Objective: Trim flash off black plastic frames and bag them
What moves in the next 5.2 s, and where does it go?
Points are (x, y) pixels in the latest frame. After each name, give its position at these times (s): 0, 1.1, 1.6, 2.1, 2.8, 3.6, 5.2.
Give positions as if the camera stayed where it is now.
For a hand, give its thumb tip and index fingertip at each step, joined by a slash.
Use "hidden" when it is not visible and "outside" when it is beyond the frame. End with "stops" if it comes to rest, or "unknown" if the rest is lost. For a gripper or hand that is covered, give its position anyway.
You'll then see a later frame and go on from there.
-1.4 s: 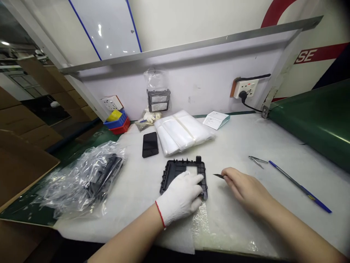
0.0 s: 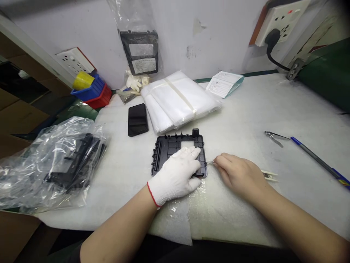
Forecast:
white-handled trimming knife: (243, 170) (249, 176) (248, 175) (250, 176) (246, 179) (245, 180) hidden

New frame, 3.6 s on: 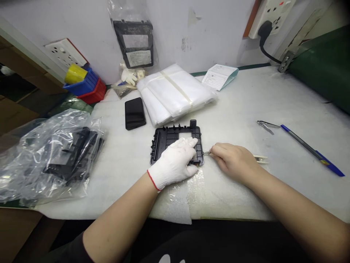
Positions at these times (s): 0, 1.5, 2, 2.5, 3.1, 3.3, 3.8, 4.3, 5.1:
white-handled trimming knife: (236, 156) hidden hidden hidden (254, 158) (239, 156) stops

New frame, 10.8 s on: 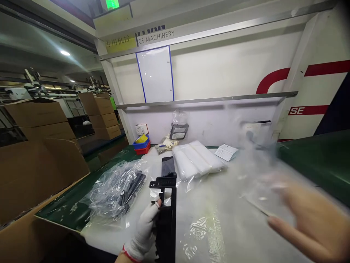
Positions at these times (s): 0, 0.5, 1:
black plastic frame: hidden (201, 238) (209, 245)
clear plastic bag: hidden (240, 201) (254, 213)

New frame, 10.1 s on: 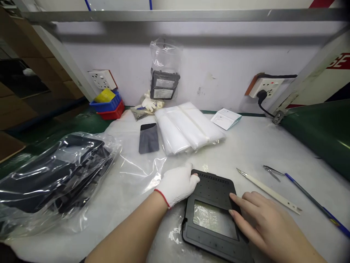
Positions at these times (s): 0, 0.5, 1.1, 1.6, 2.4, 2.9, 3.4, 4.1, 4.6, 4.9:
black plastic frame: (214, 213) (213, 219) (218, 219) (233, 179) (212, 182) stops
white-handled trimming knife: (270, 191) (270, 191) (270, 186) (306, 188) (285, 214) (281, 212) stops
left hand: (195, 175)/(191, 171) (191, 175)/(195, 170) (211, 201)/(233, 191) (238, 163)/(224, 161) (233, 213)/(229, 204) (230, 211)/(230, 204) stops
right hand: (236, 209)/(230, 199) (204, 202)/(194, 187) (257, 177)/(254, 179) (282, 173)/(276, 172) (256, 202)/(249, 203) stops

